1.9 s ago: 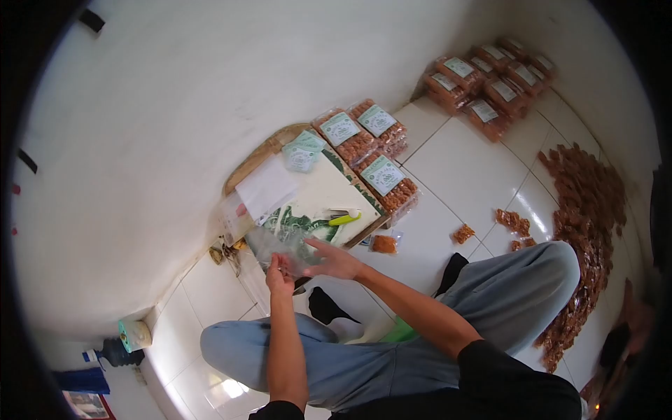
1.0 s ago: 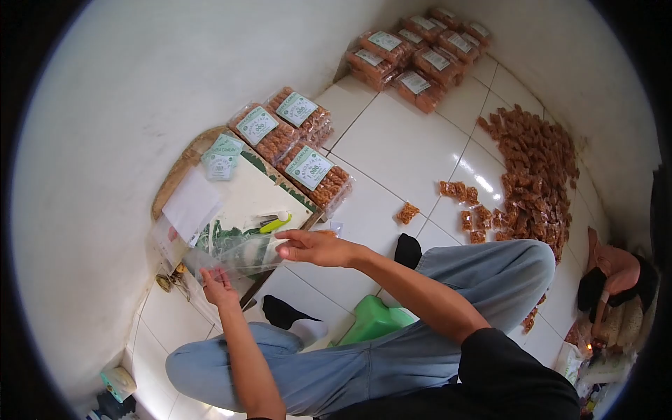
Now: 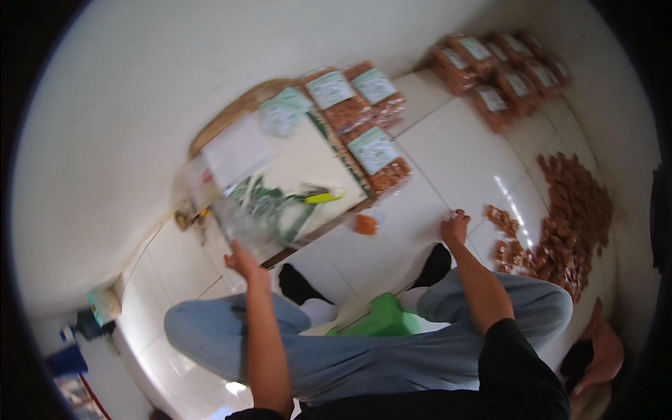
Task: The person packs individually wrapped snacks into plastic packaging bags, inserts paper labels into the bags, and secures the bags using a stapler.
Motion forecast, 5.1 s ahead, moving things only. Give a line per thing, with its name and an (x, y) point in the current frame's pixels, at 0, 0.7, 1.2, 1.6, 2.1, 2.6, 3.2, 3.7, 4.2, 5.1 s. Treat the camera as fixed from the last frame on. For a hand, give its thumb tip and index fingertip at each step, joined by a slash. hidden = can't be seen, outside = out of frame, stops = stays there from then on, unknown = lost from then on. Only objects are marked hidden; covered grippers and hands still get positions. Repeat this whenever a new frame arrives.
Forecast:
clear plastic packaging bag: (262, 226) (262, 238) (260, 234) (259, 238) (265, 232) (265, 238) (280, 217) stops
bunch of small wrapped brown snacks: (454, 218) (474, 225) (483, 222) (490, 217) (483, 205) (462, 215) (444, 180) (345, 234) (333, 250) (400, 264)
left hand: (233, 238)/(227, 253) (231, 234)/(224, 251) (227, 236)/(228, 245) (222, 238)/(225, 245) (222, 237)/(218, 251) (213, 247)/(208, 262) (254, 212)/(229, 201) (315, 225)/(346, 195) (305, 229)/(336, 222) (389, 252)/(396, 251)
right hand: (446, 221)/(458, 210) (482, 215)/(497, 213) (473, 215)/(490, 210) (484, 225)/(489, 207) (480, 204)/(492, 195) (465, 204)/(477, 207) (434, 184)/(449, 163) (341, 252)/(355, 195) (346, 278)/(336, 238) (393, 280)/(401, 255)

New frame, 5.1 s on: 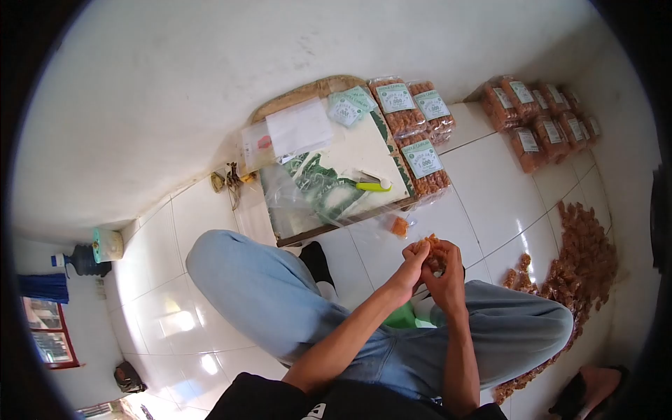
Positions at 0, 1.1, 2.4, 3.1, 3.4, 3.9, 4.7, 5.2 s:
clear plastic packaging bag: (320, 199) (330, 204) (338, 198) (332, 194) (348, 184) (371, 203) (358, 201) (356, 204)
bunch of small wrapped brown snacks: (433, 253) (391, 234) (365, 215) (350, 218) (366, 200) (356, 201) (341, 206) (334, 200)
left hand: (426, 240)/(428, 244) (373, 247)/(367, 250) (397, 256)/(389, 255) (402, 222)/(396, 219) (400, 223)/(374, 200) (370, 225)/(368, 215) (323, 195)/(350, 193) (318, 200)/(300, 207)
right hand: (424, 266)/(436, 244) (392, 237)/(391, 227) (376, 220)/(372, 210) (371, 222)/(367, 211) (378, 209)/(368, 202) (375, 204)/(361, 191) (341, 216)/(338, 192) (340, 216)/(343, 188)

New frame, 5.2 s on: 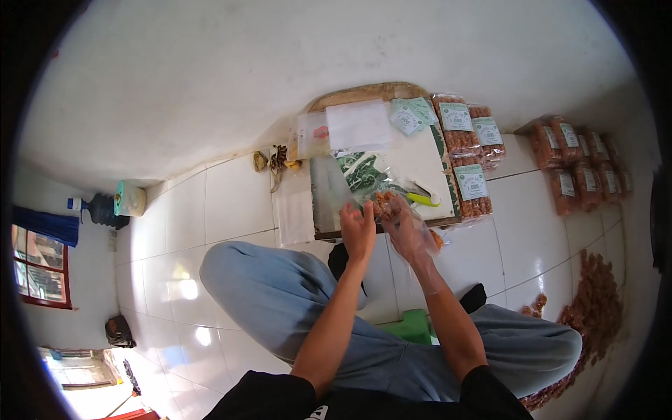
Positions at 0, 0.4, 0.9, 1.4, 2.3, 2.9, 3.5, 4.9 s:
bunch of small wrapped brown snacks: (384, 205) (379, 207) (375, 200) (375, 201) (377, 205) (377, 207) (374, 193) (370, 199)
left hand: (371, 201)/(348, 204) (377, 196)/(355, 180) (353, 216)/(369, 175) (360, 218)/(380, 180) (370, 216)/(380, 184) (367, 219)/(379, 185) (362, 202)/(368, 161) (379, 174)/(351, 195)
right hand: (387, 221)/(395, 195) (383, 211)/(383, 192) (392, 210)/(387, 197) (381, 213)/(380, 192) (386, 204)/(383, 199) (380, 213)/(383, 210) (389, 207)/(390, 186) (375, 211)/(383, 183)

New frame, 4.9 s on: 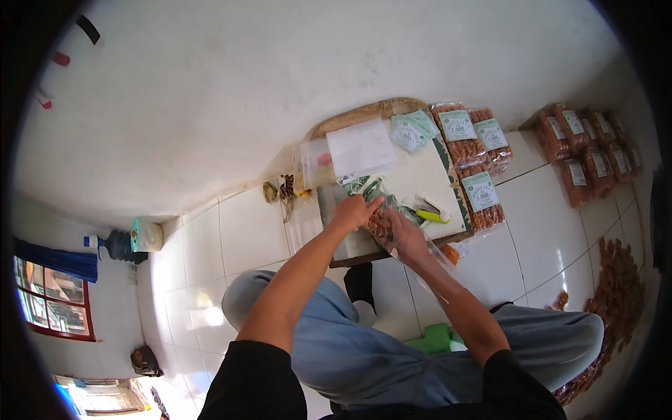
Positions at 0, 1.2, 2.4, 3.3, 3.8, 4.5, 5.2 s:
clear plastic packaging bag: (401, 233) (402, 237) (404, 240) (416, 238) (406, 231) (410, 227) (419, 237)
left hand: (385, 198)/(361, 221) (369, 218)/(349, 226) (370, 240)/(387, 203) (376, 244)/(390, 205) (375, 245)/(390, 205) (375, 240)/(388, 206) (373, 238)/(392, 211)
right hand: (385, 236)/(390, 207) (391, 230)/(385, 216) (394, 234)/(388, 220) (459, 270)/(446, 256) (410, 208)/(415, 205) (432, 193)/(437, 192) (467, 257)/(458, 247)

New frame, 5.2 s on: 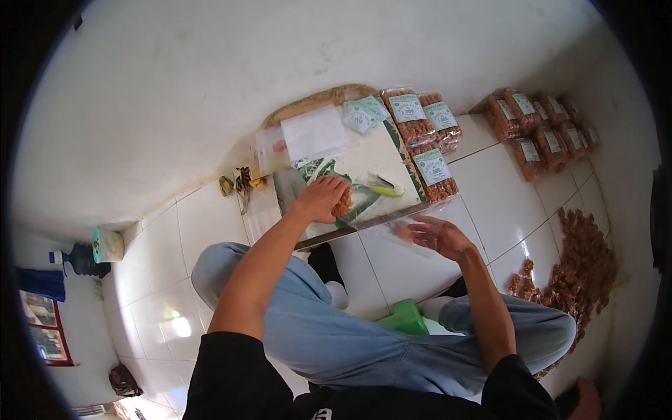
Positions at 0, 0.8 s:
right hand: (425, 225)/(415, 218) (383, 206)/(374, 202)

